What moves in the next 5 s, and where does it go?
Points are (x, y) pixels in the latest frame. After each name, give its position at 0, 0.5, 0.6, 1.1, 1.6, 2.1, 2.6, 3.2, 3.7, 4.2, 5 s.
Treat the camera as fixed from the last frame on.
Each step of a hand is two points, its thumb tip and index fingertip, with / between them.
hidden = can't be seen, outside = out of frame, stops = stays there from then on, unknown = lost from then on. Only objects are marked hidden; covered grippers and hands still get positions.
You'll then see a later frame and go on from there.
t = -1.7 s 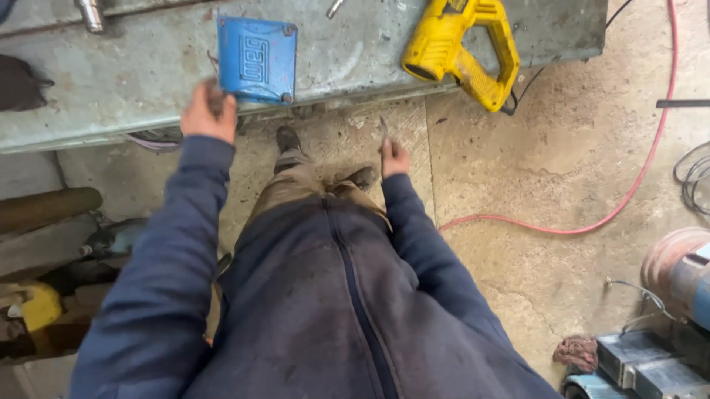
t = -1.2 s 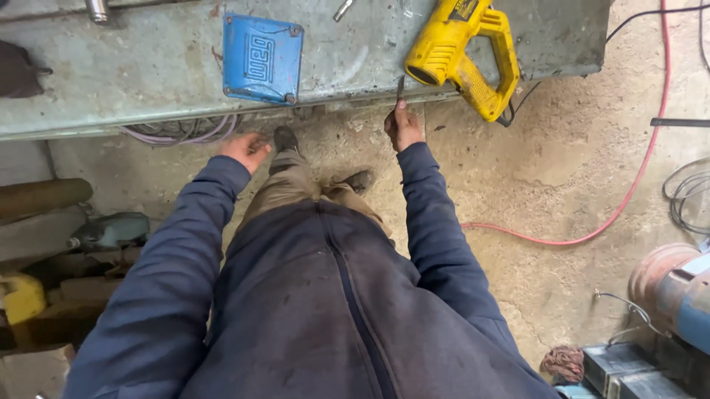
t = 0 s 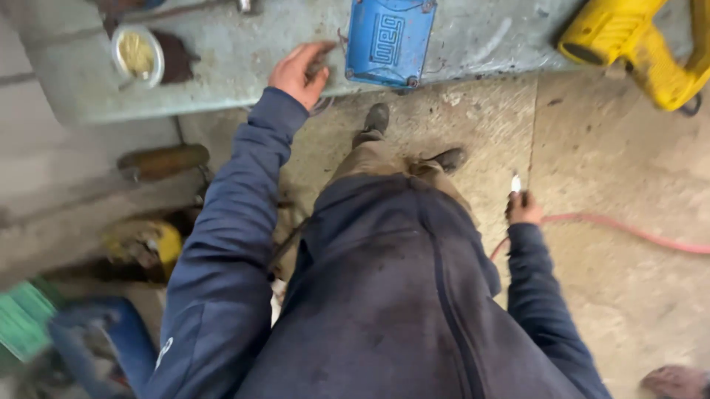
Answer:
blue WEG terminal box cover: (388, 39) (368, 38) (369, 47) (374, 52) (374, 53) (369, 51) (366, 43) (368, 44) (367, 47) (373, 58) (376, 63)
metal scraper blade: (516, 193) (378, 107) (372, 107) (354, 80) (358, 77) (341, 75) (342, 71) (353, 71) (411, 85) (383, 62) (387, 58)
left hand: (327, 71)/(330, 47) outside outside outside outside outside outside outside outside outside outside
right hand: (513, 189)/(511, 195) (366, 111)/(385, 87) (364, 108)/(381, 87) (346, 77)/(355, 83) (347, 83)/(356, 89) (333, 79)/(344, 85) (343, 77)/(353, 84) (347, 78)/(356, 84) (391, 77)/(391, 74) (383, 56)/(403, 73) (376, 52)/(396, 57)

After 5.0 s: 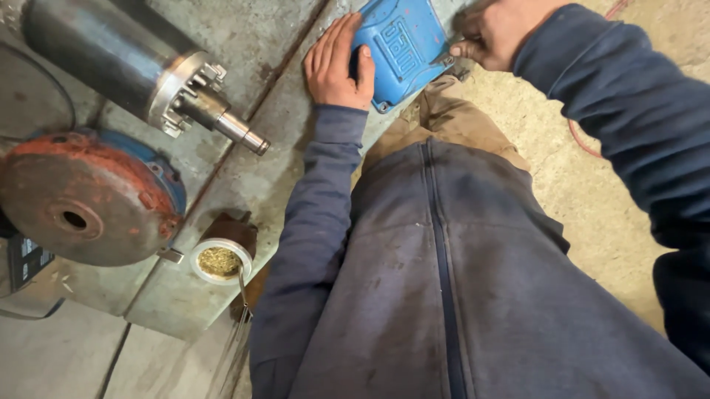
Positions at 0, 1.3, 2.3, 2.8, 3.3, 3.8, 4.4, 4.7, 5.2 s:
blue WEG terminal box cover: (401, 48) (393, 44) (393, 46) (392, 47) (399, 46) (401, 48) (401, 61) (407, 72) (433, 74)
metal scraper blade: (457, 51) (442, 42) (441, 43) (435, 46) (448, 50) (458, 51) (477, 70) (495, 65) (526, 58)
left hand: (362, 48)/(355, 18) (359, 47)/(353, 17) (361, 48)/(354, 19) (360, 49)/(355, 19) (360, 48)/(356, 19) (363, 49)/(359, 20) (393, 76)/(387, 56) (395, 76)/(389, 71) (354, 95)/(342, 98)
right hand: (446, 57)/(462, 41) (416, 64)/(443, 49) (415, 74)/(444, 54) (413, 71)/(443, 51) (417, 78)/(445, 59) (422, 85)/(451, 68) (482, 77)/(480, 74) (495, 84)/(492, 68) (534, 74)/(522, 62)

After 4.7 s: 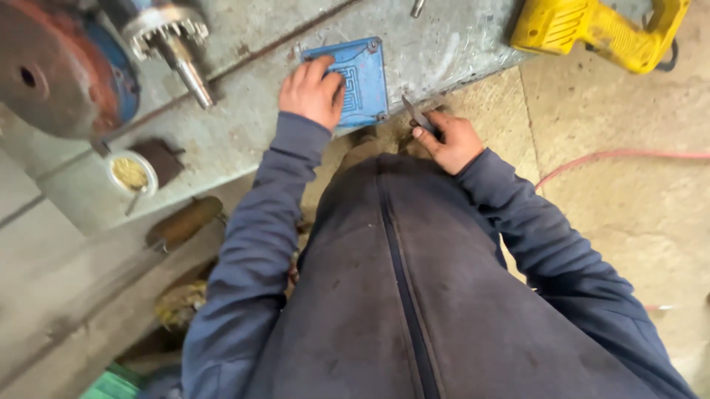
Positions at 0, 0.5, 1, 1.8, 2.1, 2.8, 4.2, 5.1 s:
blue WEG terminal box cover: (348, 85) (369, 98) (367, 100) (347, 95) (346, 94) (338, 87) (332, 84) (331, 82)
metal scraper blade: (422, 120) (442, 122) (447, 106) (439, 82) (398, 82) (358, 97) (370, 60) (409, 91)
left hand: (340, 87)/(337, 80) (301, 86)/(291, 84) (380, 141)/(341, 72) (365, 137)/(325, 69) (365, 133)/(324, 69) (363, 130)/(320, 70) (353, 124)/(296, 62) (352, 116)/(316, 67)
right hand: (416, 133)/(420, 122) (444, 137)/(439, 124) (415, 111)/(425, 97) (394, 83)/(406, 79) (381, 87)/(393, 84) (361, 96)/(373, 102) (358, 65)/(384, 77) (379, 90)/(383, 80)

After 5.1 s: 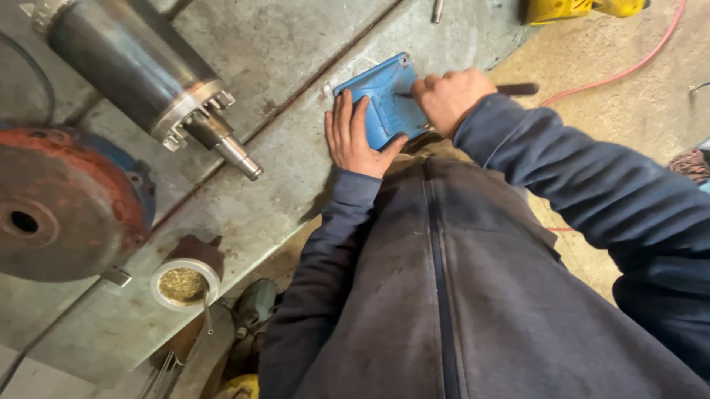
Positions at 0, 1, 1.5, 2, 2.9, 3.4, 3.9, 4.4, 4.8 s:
blue WEG terminal box cover: (384, 105) (384, 111) (404, 115) (423, 119) (427, 121) (425, 125) (428, 117) (428, 117) (412, 117)
metal scraper blade: (460, 92) (463, 111) (452, 104) (451, 84) (459, 92) (435, 112) (467, 143) (462, 135) (424, 94)
left hand: (406, 133)/(363, 96) (405, 136)/(365, 101) (411, 137)/(373, 103) (425, 142)/(389, 107) (435, 143)/(403, 106) (434, 144)/(402, 109) (442, 146)/(422, 135) (348, 149)/(352, 160) (343, 151)/(300, 117)
right hand: (430, 100)/(428, 90) (429, 119)/(435, 111) (423, 112)/(424, 103) (437, 94)/(438, 87) (451, 103)/(454, 92) (440, 115)/(447, 113) (470, 141)/(464, 134) (471, 145)/(470, 135) (426, 111)/(422, 74)

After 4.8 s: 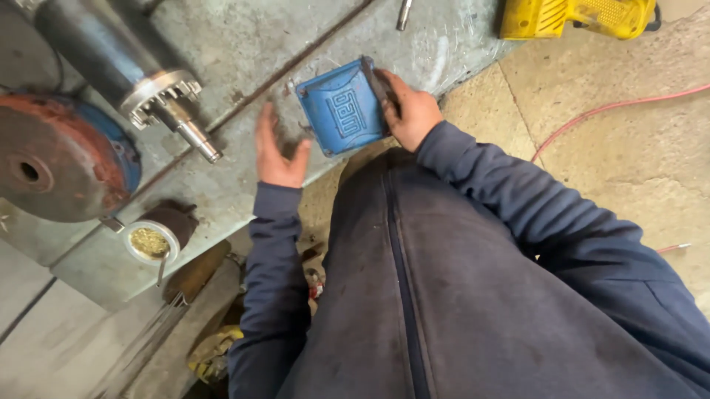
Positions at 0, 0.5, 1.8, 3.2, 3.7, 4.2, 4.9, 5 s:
blue WEG terminal box cover: (345, 109) (346, 98) (347, 87) (357, 103) (342, 120) (344, 114) (337, 109) (336, 113)
metal scraper blade: (382, 89) (379, 80) (350, 126) (396, 107) (395, 99) (375, 97) (373, 89) (372, 88)
left hand: (303, 137)/(264, 104) (356, 144)/(311, 77) (350, 132)/(321, 99) (345, 126)/(317, 92) (279, 118)/(229, 80) (355, 144)/(306, 92) (348, 141)/(300, 88) (347, 141)/(299, 88)
right hand: (384, 105)/(380, 70) (387, 102)/(379, 66) (347, 105)/(354, 90) (394, 116)/(389, 93) (405, 112)/(391, 83) (392, 112)/(374, 80) (388, 117)/(369, 74) (388, 108)/(371, 71)

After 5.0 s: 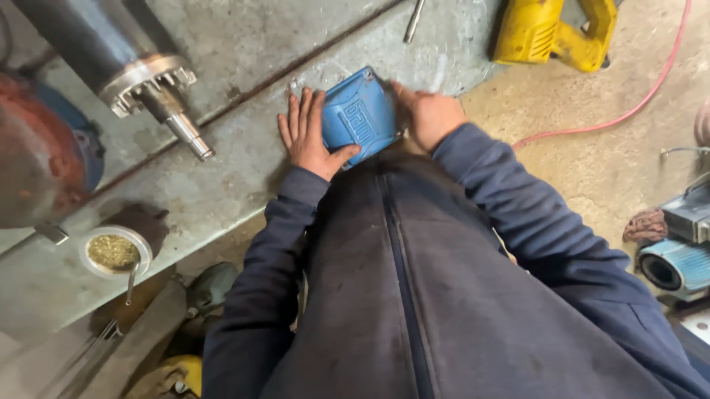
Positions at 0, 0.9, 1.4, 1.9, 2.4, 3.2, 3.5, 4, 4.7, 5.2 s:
blue WEG terminal box cover: (357, 119) (362, 117) (368, 122) (371, 121) (370, 121) (371, 118) (368, 122) (371, 123) (347, 151) (324, 122)
metal scraper blade: (394, 98) (387, 124) (417, 134) (428, 149) (428, 138) (421, 151) (420, 174) (669, 89) (591, 95) (402, 147)
left hand: (362, 148)/(320, 91) (345, 133)/(318, 92) (337, 124)/(323, 93) (339, 124)/(330, 94) (357, 133)/(327, 96) (365, 143)/(326, 101) (362, 146)/(324, 102) (357, 148)/(324, 103) (335, 178)/(298, 139) (326, 164)/(273, 113)
right hand: (408, 117)/(394, 81) (409, 138)/(395, 109) (434, 153)/(414, 127) (439, 159)/(420, 139) (438, 149)/(428, 132) (427, 161)/(421, 143) (424, 170)/(422, 176) (691, 74)/(656, 83) (608, 81)/(599, 80) (411, 160)/(413, 154)

